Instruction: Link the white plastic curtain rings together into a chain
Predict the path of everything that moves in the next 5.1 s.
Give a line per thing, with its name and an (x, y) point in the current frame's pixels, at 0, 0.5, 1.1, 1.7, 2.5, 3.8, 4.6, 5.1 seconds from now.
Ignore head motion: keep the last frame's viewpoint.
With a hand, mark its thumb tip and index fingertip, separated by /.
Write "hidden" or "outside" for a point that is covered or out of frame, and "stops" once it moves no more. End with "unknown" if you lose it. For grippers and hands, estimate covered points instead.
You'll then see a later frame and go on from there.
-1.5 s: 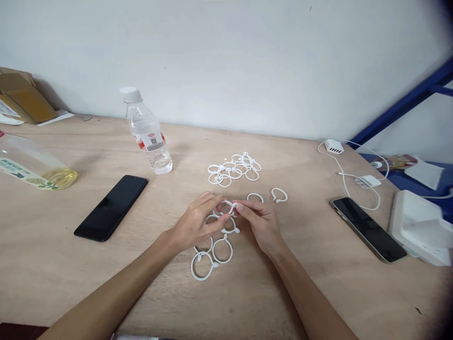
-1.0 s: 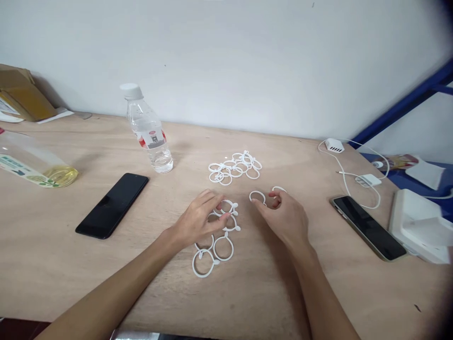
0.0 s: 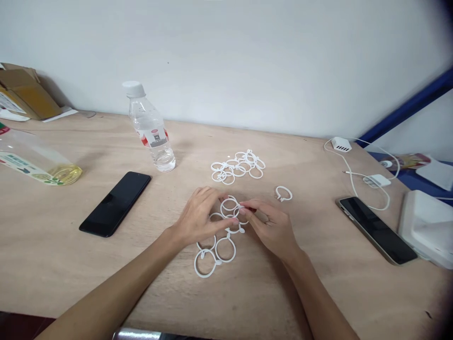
white plastic curtain ring: (284, 194) (284, 194) (284, 194) (273, 194) (231, 205) (228, 203) hidden hidden
left hand: (237, 222)/(229, 199) (235, 219)/(238, 198) (233, 218)/(237, 201) (234, 220)/(236, 200) (237, 223)/(236, 194) (235, 216)/(229, 205) (229, 212)/(230, 199) (223, 195)/(226, 186)
right hand: (243, 209)/(239, 207) (239, 211)/(231, 205) (238, 213)/(228, 211) (269, 196)/(270, 199) (241, 202)/(233, 205) (240, 208)/(234, 201) (230, 184)/(226, 182) (232, 194)/(229, 195)

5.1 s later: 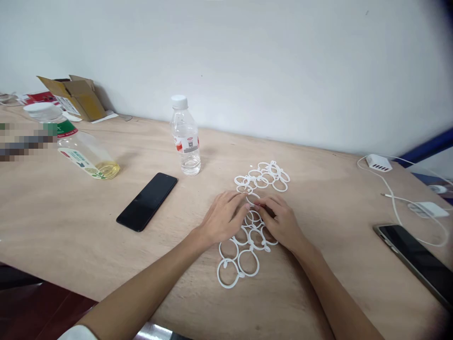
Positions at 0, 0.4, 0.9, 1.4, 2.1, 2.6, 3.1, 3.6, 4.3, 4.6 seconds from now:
white plastic curtain ring: (253, 199) (252, 195) (247, 201) (246, 207) (244, 206) (241, 203) (243, 206) hidden hidden hidden
white plastic curtain ring: hidden hidden hidden hidden hidden hidden hidden (242, 188) (253, 197) (254, 198)
left hand: (249, 206)/(251, 196) (248, 206)/(246, 189) (250, 210)/(249, 194) (249, 214)/(253, 205) (248, 211)/(250, 212) (246, 207)/(249, 206) (249, 211)/(252, 204) (258, 220)/(258, 213) (246, 201)/(248, 190) (252, 207)/(248, 186)
right hand: (257, 205)/(253, 206) (260, 208)/(256, 207) (255, 211)/(248, 214) (262, 202)/(253, 202) (258, 203)/(255, 211) (258, 204)/(252, 210) (262, 204)/(256, 211) (247, 193)/(241, 196) (258, 201)/(258, 201) (249, 209)/(247, 207)

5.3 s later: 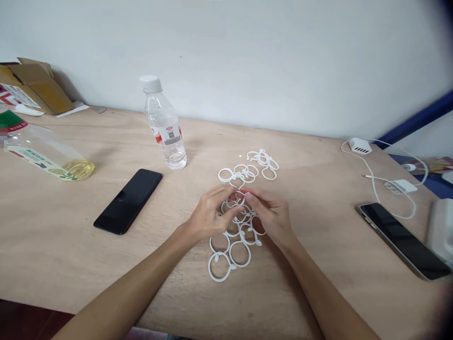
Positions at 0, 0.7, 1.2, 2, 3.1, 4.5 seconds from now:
white plastic curtain ring: hidden hidden (259, 171) (234, 191) (240, 191) (233, 193)
left hand: (244, 207)/(245, 191) (233, 213)/(246, 195) (238, 197)/(243, 185) (241, 202)/(238, 181) (221, 186)/(226, 178) (241, 201)/(238, 185)
right hand: (246, 195)/(238, 190) (243, 189)/(236, 182) (264, 170)/(262, 172) (245, 189)/(241, 180) (252, 190)/(244, 186) (248, 190)/(242, 190)

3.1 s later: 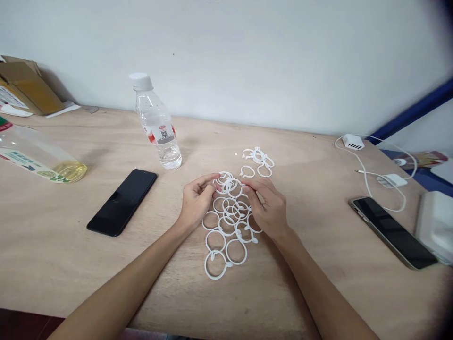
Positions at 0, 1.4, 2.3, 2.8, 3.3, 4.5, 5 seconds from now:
white plastic curtain ring: (222, 184) hidden (223, 186) (226, 191) (228, 189) (222, 204) hidden
white plastic curtain ring: hidden hidden hidden (237, 184) (237, 184) (242, 178) (228, 192)
left hand: (216, 185)/(221, 176) (235, 199)/(233, 184) (222, 179)/(223, 176) (230, 184)/(231, 181) (237, 195)/(235, 183) (227, 182)/(233, 177) (236, 201)/(235, 185)
right hand: (247, 188)/(238, 184) (242, 188)/(236, 188) (231, 198)/(227, 189) (242, 190)/(236, 193) (241, 188)/(234, 186) (247, 181)/(245, 184) (237, 193)/(233, 201)

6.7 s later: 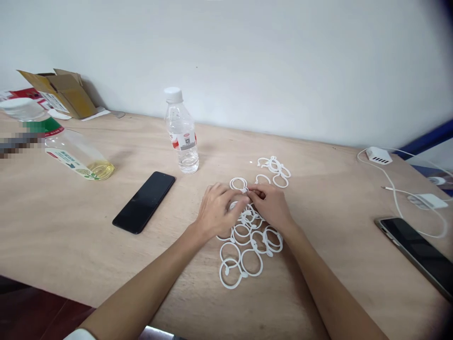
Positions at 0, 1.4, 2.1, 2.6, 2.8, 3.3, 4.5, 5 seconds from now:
white plastic curtain ring: (238, 185) (231, 187) (234, 190) (235, 191) (236, 192) (237, 195) hidden hidden
white plastic curtain ring: (240, 183) (246, 183) (242, 180) (242, 180) (242, 180) (242, 180) (231, 192) (236, 196)
left hand: (245, 200)/(246, 193) (231, 193)/(234, 192) (239, 195)/(238, 192) (243, 198)/(239, 181) (243, 198)/(243, 188) (245, 202)/(245, 190) (240, 197)/(238, 186) (244, 203)/(245, 190)
right hand: (250, 190)/(244, 189) (257, 188)/(252, 190) (244, 194)/(240, 182) (246, 191)/(241, 187) (246, 191)/(240, 188) (252, 186)/(247, 181) (242, 193)/(235, 196) (258, 184)/(255, 177)

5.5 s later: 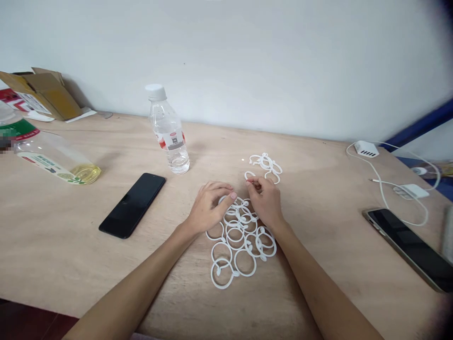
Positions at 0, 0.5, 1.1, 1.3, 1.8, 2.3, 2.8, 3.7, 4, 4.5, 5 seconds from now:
white plastic curtain ring: (251, 177) (237, 181) (231, 195) (230, 196) (231, 197) (231, 200) hidden hidden hidden hidden hidden
white plastic curtain ring: (272, 177) (272, 177) (272, 177) (272, 177) (272, 177) (265, 182) (253, 193) (236, 198) (235, 197) (236, 193) (236, 193)
left hand: (236, 194)/(239, 198) (234, 194)/(230, 176) (239, 205)/(232, 187) (239, 206)/(233, 188) (239, 205)/(234, 189) (239, 210)/(235, 186) (241, 202)/(237, 186) (241, 208)/(241, 200) (241, 210)/(239, 207) (241, 210)/(244, 195) (245, 211)/(243, 190)
right hand: (250, 183)/(246, 181) (246, 190)/(243, 188) (244, 199)/(240, 191) (243, 200)/(237, 198) (249, 195)/(243, 195) (270, 188)/(265, 188) (254, 196)/(253, 196) (244, 199)/(240, 190) (244, 199)/(239, 197) (267, 178)/(273, 166) (268, 183)/(268, 182)

